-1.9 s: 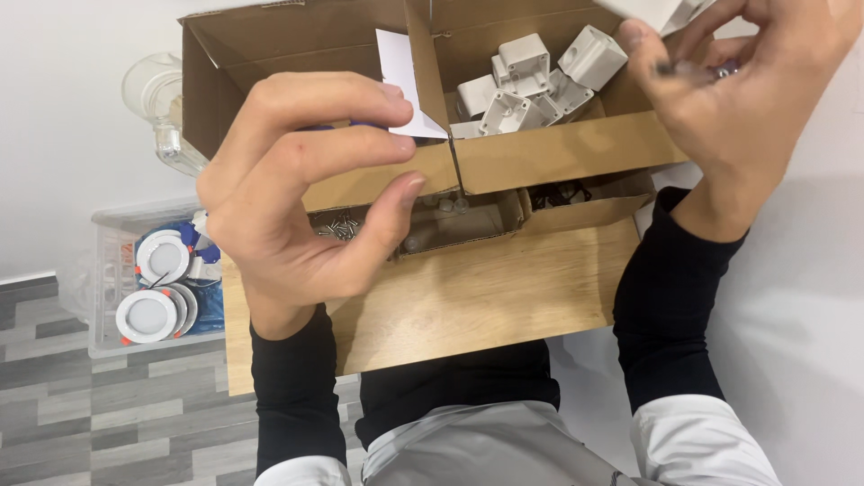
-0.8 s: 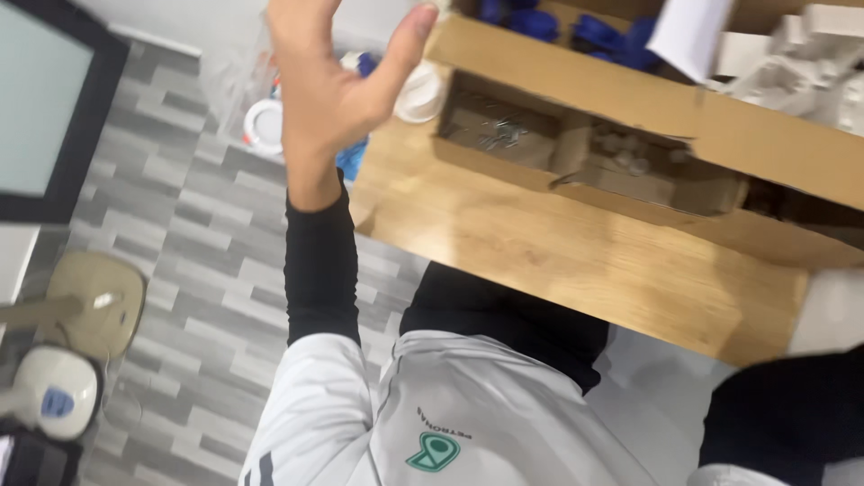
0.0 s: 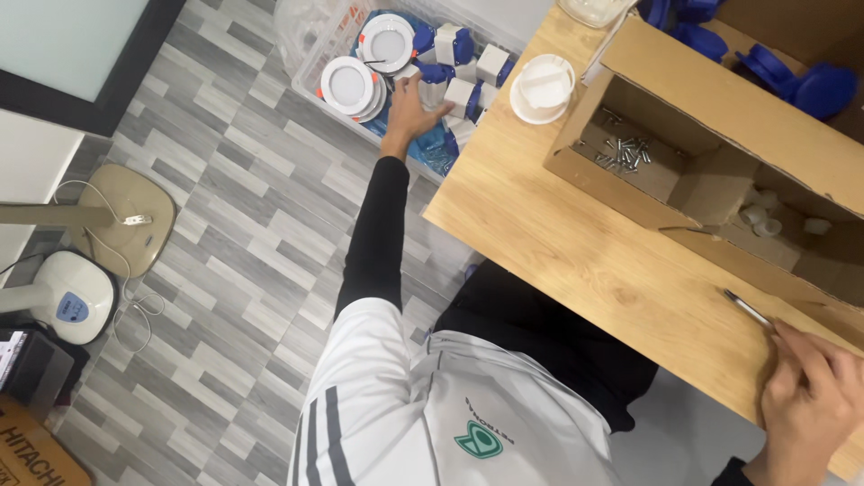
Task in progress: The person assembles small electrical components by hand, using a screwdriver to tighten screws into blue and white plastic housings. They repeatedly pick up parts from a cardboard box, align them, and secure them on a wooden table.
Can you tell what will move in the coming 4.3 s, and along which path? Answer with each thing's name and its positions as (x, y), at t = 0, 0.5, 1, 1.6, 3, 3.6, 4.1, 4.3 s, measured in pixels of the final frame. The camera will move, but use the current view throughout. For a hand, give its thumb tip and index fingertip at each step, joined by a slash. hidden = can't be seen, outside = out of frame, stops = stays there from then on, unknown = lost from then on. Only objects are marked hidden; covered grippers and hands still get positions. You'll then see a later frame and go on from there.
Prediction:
orange-handled screwdriver: (780, 331) (796, 329) (789, 331) (847, 361) stops
white socket housing with blue cap: (435, 89) (451, 86) (442, 88) (510, 212) (705, 325) (705, 327) (695, 337) (708, 337)
left hand: (454, 104)/(420, 73) (462, 108)/(480, 77) (464, 100)/(429, 84) (524, 250)/(507, 188) (714, 340)/(720, 315) (726, 365)/(738, 322) (727, 380)/(755, 352) (701, 345)/(728, 356)
right hand: (793, 326)/(781, 324) (818, 331)/(803, 325) (784, 330)/(788, 323) (730, 347)/(746, 340) (677, 338)/(728, 306) (666, 339)/(725, 305) (667, 339)/(724, 310) (669, 345)/(728, 312)

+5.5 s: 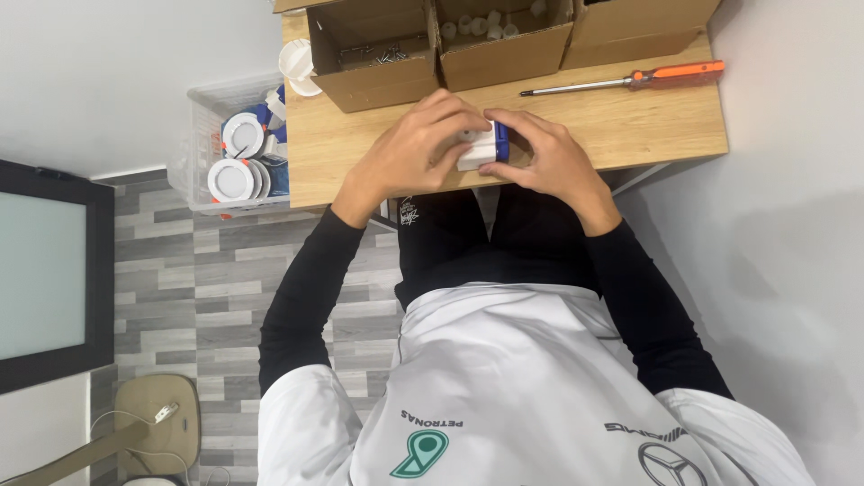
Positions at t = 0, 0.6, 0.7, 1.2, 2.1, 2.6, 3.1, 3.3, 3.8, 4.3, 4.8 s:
orange-handled screwdriver: (625, 82) (625, 82) (625, 82) (627, 79) (650, 179) (639, 191) (631, 185) (630, 189) (625, 183) (624, 186) (629, 190)
left hand: (465, 143)/(485, 131) (479, 19)/(455, 17) (482, 52)/(467, 33) (514, 295)/(516, 287) (506, 148)/(487, 113) (502, 141)/(489, 115) (503, 137)/(492, 116) stops
right hand: (482, 171)/(488, 115) (485, 170)/(488, 116) (484, 171)/(488, 115) (671, 90)/(650, 53) (722, 155)/(726, 156) (710, 165)/(713, 163) (679, 162)/(688, 164) (674, 180)/(693, 171) (663, 162)/(661, 160) (669, 148)/(660, 166) (684, 159)/(658, 154)

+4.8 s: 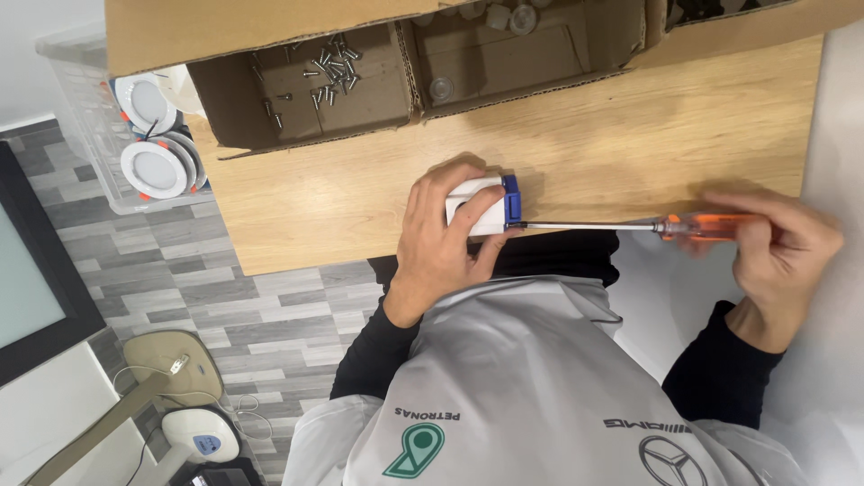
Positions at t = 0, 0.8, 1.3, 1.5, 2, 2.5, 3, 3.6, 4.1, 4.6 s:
white socket housing with blue cap: (483, 205) (483, 205) (483, 204) (483, 205) (482, 205) (483, 203) (483, 204) (481, 205) (481, 216) (486, 225)
left hand: (519, 222)/(501, 189) (517, 224)/(499, 188) (519, 222)/(499, 187) (519, 222)/(501, 186) (517, 223)/(499, 187) (517, 221)/(502, 185) (505, 222)/(501, 184) (508, 224)/(496, 181) (515, 229)/(496, 191) (438, 212)/(451, 214)
right hand: (743, 208)/(710, 196) (717, 244)/(731, 223) (741, 220)/(725, 216) (729, 248)/(740, 230) (729, 230)/(723, 214) (759, 226)/(727, 205) (703, 237)/(725, 237) (717, 242)/(724, 231) (733, 252)/(732, 253) (743, 253)/(741, 245)

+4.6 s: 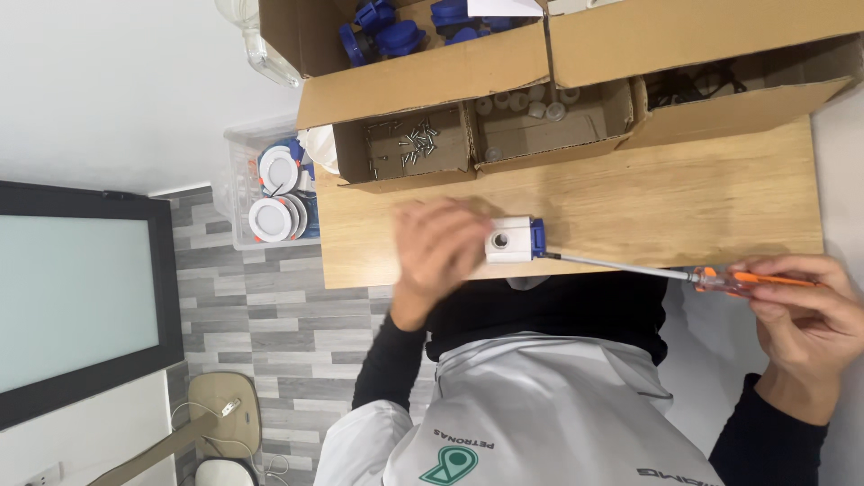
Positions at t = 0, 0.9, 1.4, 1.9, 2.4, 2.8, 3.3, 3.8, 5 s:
orange-handled screwdriver: (690, 275) (708, 263) (676, 265) (668, 263) stops
left hand: (480, 227)/(489, 228) (545, 255)/(518, 215) (534, 252)/(522, 229) (531, 252)/(526, 230) stops
right hand: (759, 298)/(757, 291) (803, 278)/(804, 267) (760, 278)/(761, 266) (753, 273)/(749, 259) (732, 271)/(733, 261) (708, 290)/(734, 293) (706, 283)/(715, 269) (716, 265)/(715, 263) (717, 281)/(722, 267)

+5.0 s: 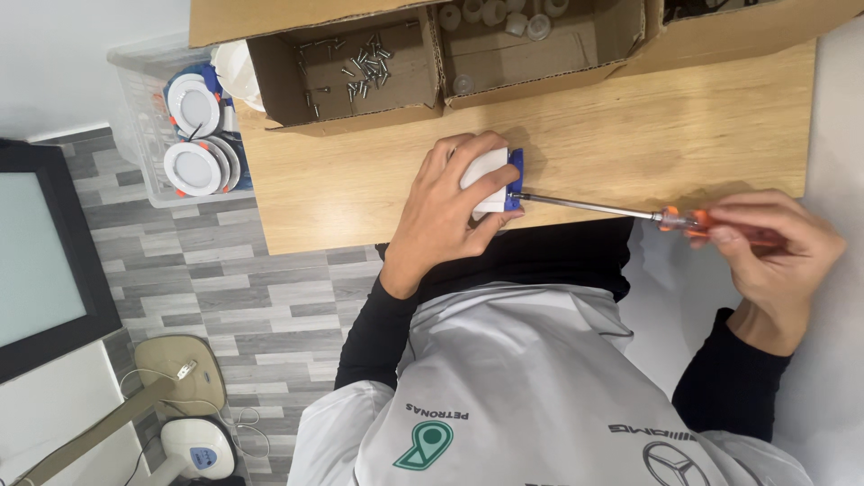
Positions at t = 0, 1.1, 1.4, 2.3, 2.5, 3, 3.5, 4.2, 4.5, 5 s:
orange-handled screwdriver: (656, 216) (658, 214) (658, 207) (660, 205) (668, 204) (678, 197) (690, 195) (670, 203) (663, 206) (656, 207)
left hand: (522, 205)/(514, 178) (506, 193)/(512, 173) (504, 194)/(511, 175) (509, 198)/(511, 180) (519, 188)/(511, 177) (412, 129)/(411, 133) (512, 201)/(477, 158) (520, 203)/(498, 192) (517, 202)/(510, 188) (511, 200)/(520, 186)
right hand: (710, 228)/(715, 212) (713, 222)/(714, 207) (701, 227)/(717, 219) (719, 222)/(725, 214) (719, 223)/(731, 223) (711, 225)/(740, 214) (772, 214)/(794, 197) (760, 212)/(770, 198) (748, 211)/(761, 200) (719, 215)/(732, 198)

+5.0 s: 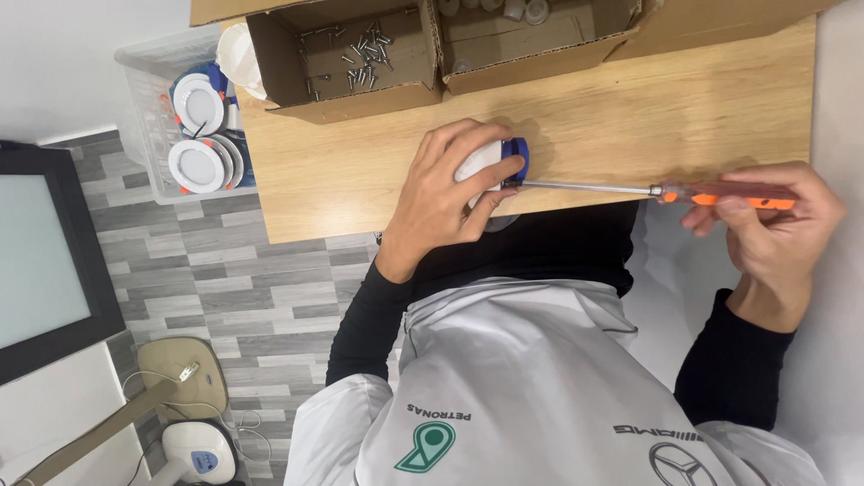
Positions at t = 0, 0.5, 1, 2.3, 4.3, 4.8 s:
right hand: (720, 196)/(733, 180) (738, 183)/(707, 192) (743, 183)/(707, 170) (697, 185)/(710, 174) unknown

